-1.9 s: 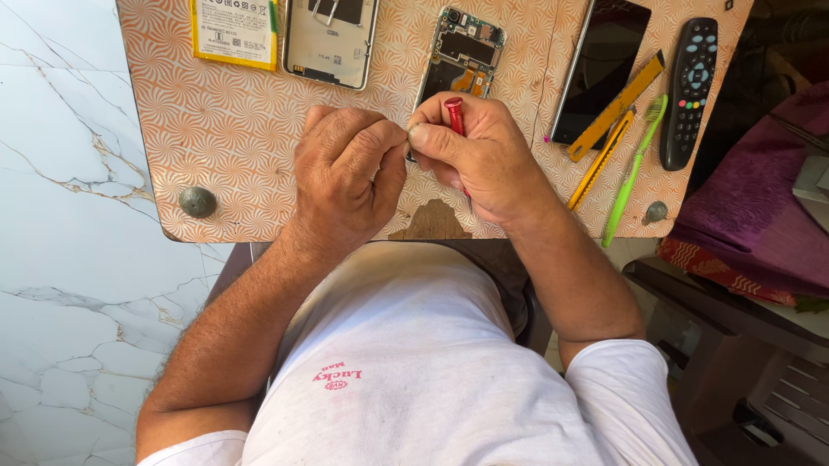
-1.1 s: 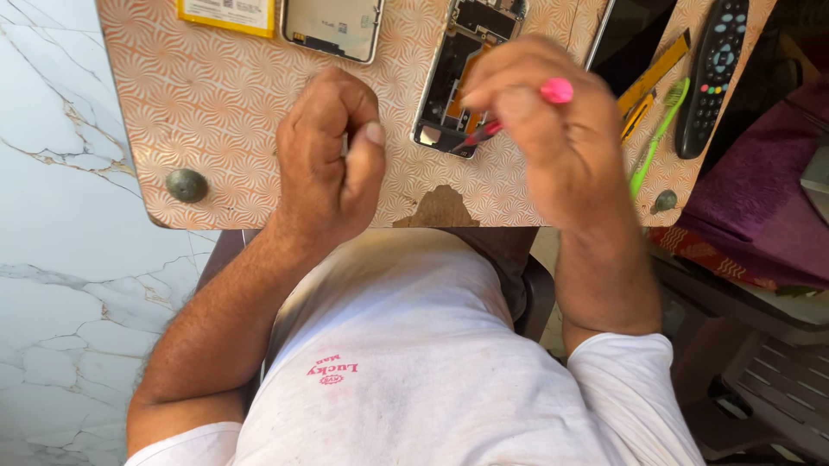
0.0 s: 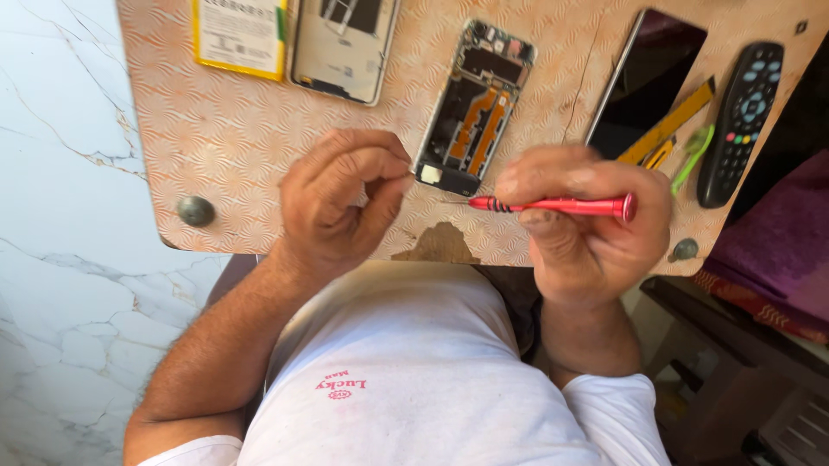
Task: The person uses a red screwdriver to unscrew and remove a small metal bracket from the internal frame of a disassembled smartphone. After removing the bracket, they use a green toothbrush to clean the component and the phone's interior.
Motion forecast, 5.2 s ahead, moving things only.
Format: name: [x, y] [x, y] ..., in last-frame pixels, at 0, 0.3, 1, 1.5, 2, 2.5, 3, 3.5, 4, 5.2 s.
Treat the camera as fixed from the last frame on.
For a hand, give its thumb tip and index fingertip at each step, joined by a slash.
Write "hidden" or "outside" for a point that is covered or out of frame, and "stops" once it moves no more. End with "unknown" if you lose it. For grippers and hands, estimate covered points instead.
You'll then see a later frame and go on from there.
red precision screwdriver: [541, 205] [531, 212] [527, 199] [517, 193] [508, 185] [511, 177] [511, 155] [512, 146] [504, 156] [499, 154]
left hand: [412, 169]/[398, 168] [415, 181]/[399, 178] [415, 204]/[398, 194] [412, 208]/[388, 197] [413, 211]/[391, 198] [416, 196]/[400, 191] [428, 178]/[406, 175] [434, 179]/[406, 172] [359, 146]/[352, 148] [355, 143]/[343, 144]
right hand: [538, 214]/[582, 175] [518, 226]/[620, 180] [529, 216]/[633, 157] [520, 204]/[613, 156] [510, 196]/[598, 147] [508, 178]/[590, 139] [511, 153]/[577, 112] [511, 143]/[582, 105] [503, 158]/[558, 125] [494, 157]/[545, 112]

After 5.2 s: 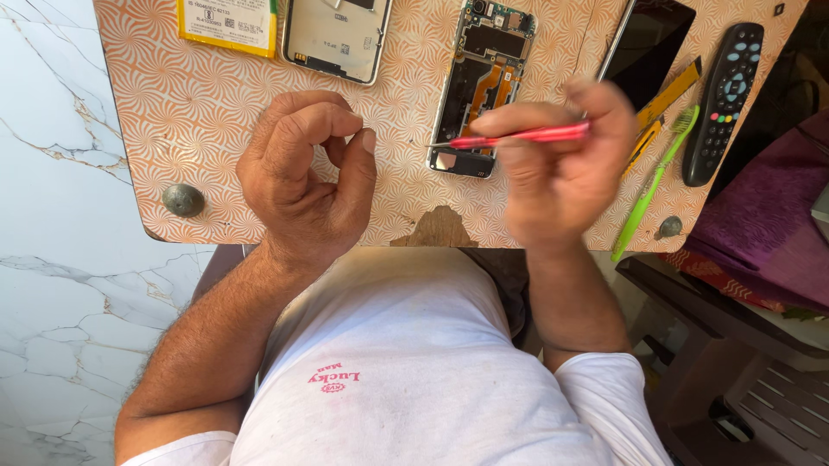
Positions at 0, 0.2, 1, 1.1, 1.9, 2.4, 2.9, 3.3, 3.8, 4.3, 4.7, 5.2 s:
red precision screwdriver: [516, 137] [543, 144] [407, 125] [470, 88] [569, 75] [516, 125] [500, 208] [500, 200] [531, 151] [482, 130] [479, 124] [481, 121]
left hand: [364, 127]/[353, 127] [360, 124]/[348, 124] [339, 130]/[327, 134] [336, 133]/[325, 137] [343, 127]/[334, 134] [442, 178]/[437, 144] [445, 171]/[433, 148] [445, 172]/[437, 143] [312, 104]/[301, 100] [330, 111]/[316, 96] [338, 115]/[320, 94] [353, 119]/[350, 109]
right hand: [509, 141]/[565, 93] [496, 145]/[506, 121] [408, 127]/[409, 116] [453, 102]/[445, 100] [621, 55]/[614, 38] [524, 107]/[539, 95] [502, 212]/[514, 205] [510, 209]/[522, 202] [535, 160]/[556, 130] [488, 130]/[526, 102] [483, 124]/[517, 92] [492, 118]/[529, 88]

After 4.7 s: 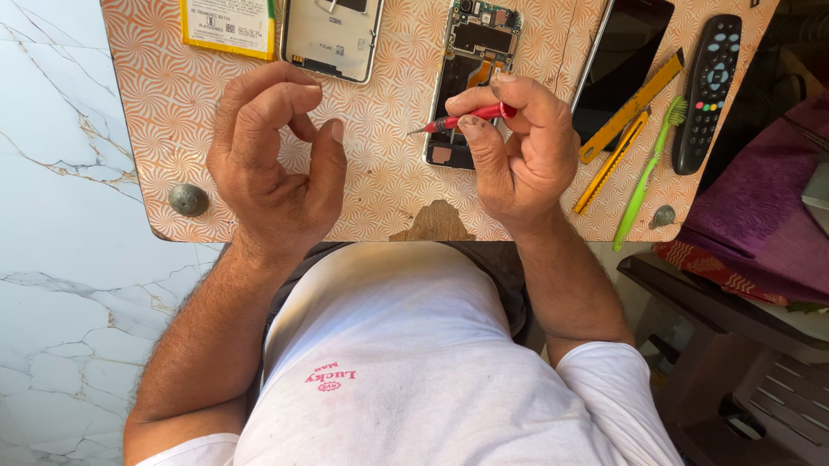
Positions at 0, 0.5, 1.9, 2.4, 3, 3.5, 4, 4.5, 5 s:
red precision screwdriver: [466, 119] [468, 117] [461, 141] [478, 148] [473, 145] [469, 140] [467, 138] [472, 137] [527, 152]
left hand: [330, 116]/[312, 95] [345, 120]/[341, 109] [399, 154]/[382, 158] [397, 165]/[379, 168] [398, 167]/[379, 170] [392, 159]/[375, 167] [392, 160]/[375, 161] [396, 168]/[379, 155] [403, 165]/[385, 168]
right hand: [470, 120]/[501, 86] [479, 113]/[512, 83] [474, 144]/[514, 105] [504, 149]/[555, 101] [488, 145]/[540, 102] [485, 135]/[533, 99] [485, 134]/[531, 97] [496, 132]/[542, 96] [559, 147]/[605, 121]

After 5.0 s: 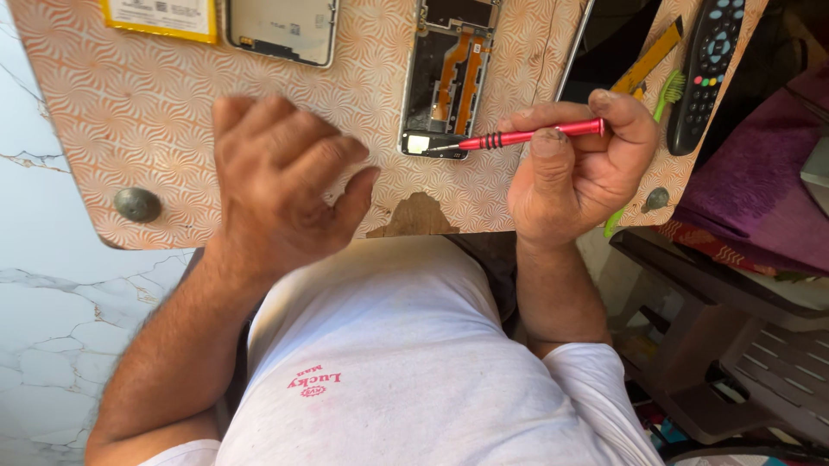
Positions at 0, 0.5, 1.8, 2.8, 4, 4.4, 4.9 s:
red precision screwdriver: [516, 137] [508, 153] [456, 170] [453, 167] stops
left hand: [377, 154]/[357, 159] [365, 160]/[351, 169] [392, 146]/[405, 124] [397, 147]/[395, 121] [403, 157]/[401, 121] stops
right hand: [551, 132]/[603, 102] [531, 154]/[579, 130] [456, 189]/[478, 174] [462, 192]/[470, 168] [455, 199]/[466, 164] [458, 183]/[462, 166] [453, 181]/[463, 157]

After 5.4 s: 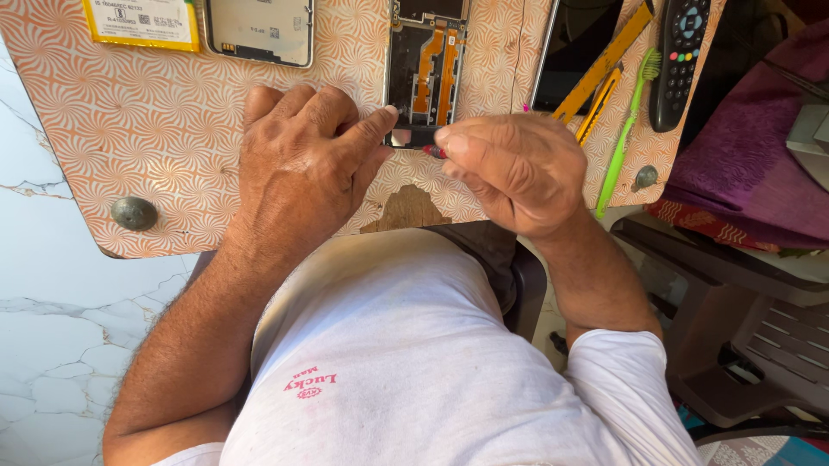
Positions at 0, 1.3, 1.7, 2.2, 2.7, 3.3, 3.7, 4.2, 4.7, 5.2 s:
red precision screwdriver: [437, 151] [433, 150] [434, 152] [428, 152] [428, 160] outside [512, 11] [672, 79] [693, 100] [693, 70]
opened smartphone frame with orange flex cables: [425, 69] [425, 69] [425, 69] [425, 69] [425, 69] [425, 69] [433, 84] [521, 114] [528, 108] [530, 98]
left hand: [392, 149]/[388, 114] [393, 149]/[390, 111] [392, 151]/[388, 111] [387, 152]/[384, 115] [385, 158]/[381, 117] [390, 163]/[385, 125] [387, 156]/[385, 106] [404, 166]/[440, 150] [403, 158]/[443, 152] [404, 156]/[443, 147]
right hand: [445, 168]/[451, 146] [442, 161]/[450, 136] [437, 163]/[449, 138] [437, 162]/[440, 141] [420, 169]/[446, 148] [476, 6]/outside [473, 31]/[491, 32] [598, 80]/[626, 40] [605, 86]/[659, 54] [612, 62]/[659, 27]

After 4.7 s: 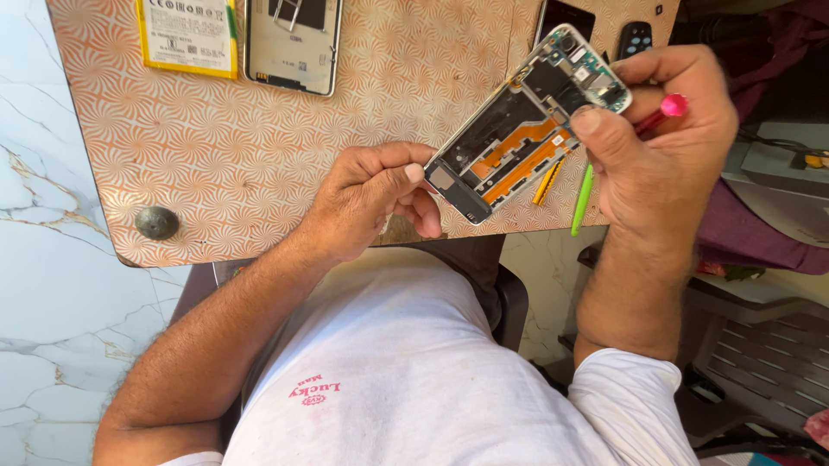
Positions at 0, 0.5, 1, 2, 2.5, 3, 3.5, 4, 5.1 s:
red precision screwdriver: [652, 120] [650, 97] [622, 53] [536, 3] [517, 46] [458, 22] outside [447, 143] [462, 134]
opened smartphone frame with orange flex cables: [525, 126] [525, 118] [493, 99] [413, 132] stops
small black metal bracket: outside outside outside outside outside outside outside [386, 102] [407, 121]
left hand: [414, 169]/[447, 166] [414, 168]/[447, 161] [398, 160]/[427, 140] [386, 170]/[386, 163] [425, 452]/[490, 373] outside [423, 235]/[416, 222] [357, 153]/[350, 99] [379, 152]/[379, 109]
right hand: [585, 109]/[624, 86] [590, 91]/[622, 66] [559, 60]/[587, 49] [480, 4]/[488, 4] [459, 66]/[471, 35] [413, 28]/[419, 5] outside [425, 84]/[421, 70] [455, 109]/[469, 73]

